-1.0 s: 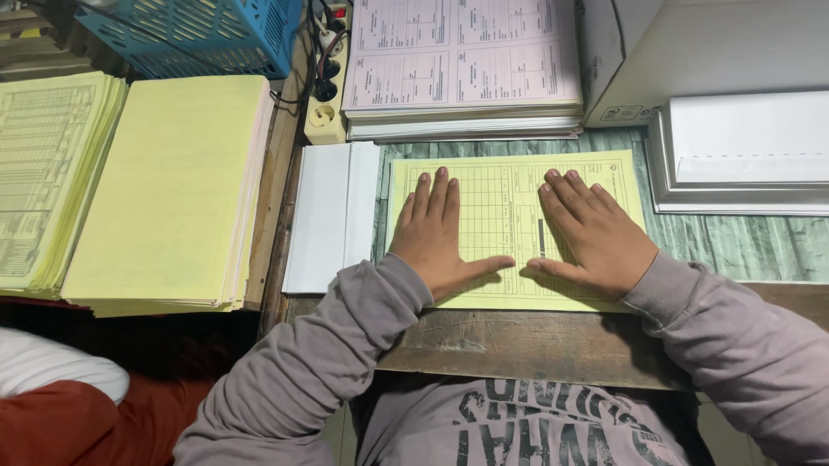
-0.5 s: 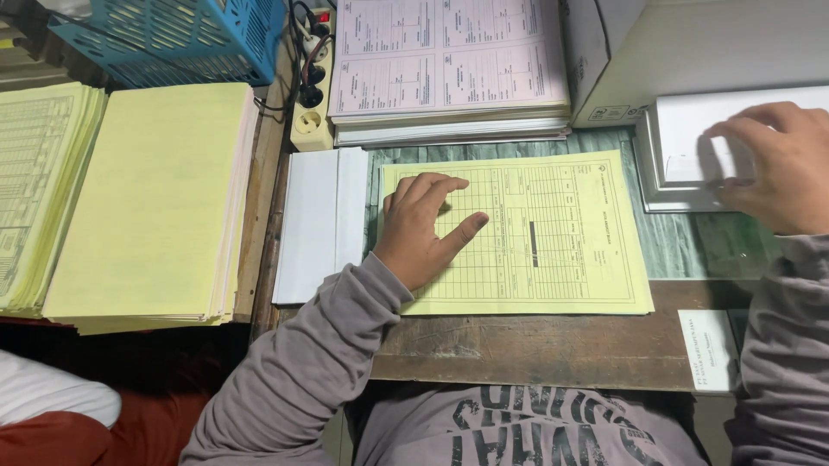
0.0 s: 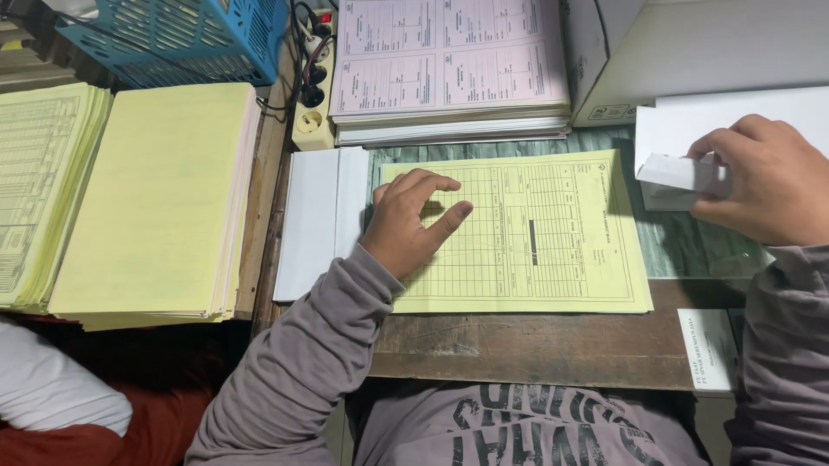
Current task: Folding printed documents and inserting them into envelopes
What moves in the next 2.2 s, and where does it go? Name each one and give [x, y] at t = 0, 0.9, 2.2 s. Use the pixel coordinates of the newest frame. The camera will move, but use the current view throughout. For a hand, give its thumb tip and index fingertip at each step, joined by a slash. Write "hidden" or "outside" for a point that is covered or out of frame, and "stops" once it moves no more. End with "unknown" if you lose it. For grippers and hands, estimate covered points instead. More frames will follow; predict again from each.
white envelope with patterned flap strip: [736, 153] [501, 227] [504, 226]
left hand: [465, 207]/[460, 192] [473, 228]/[455, 163] [496, 257]/[457, 160]
right hand: [699, 208]/[695, 160] [533, 271]/[536, 255] [519, 309]/[505, 248]

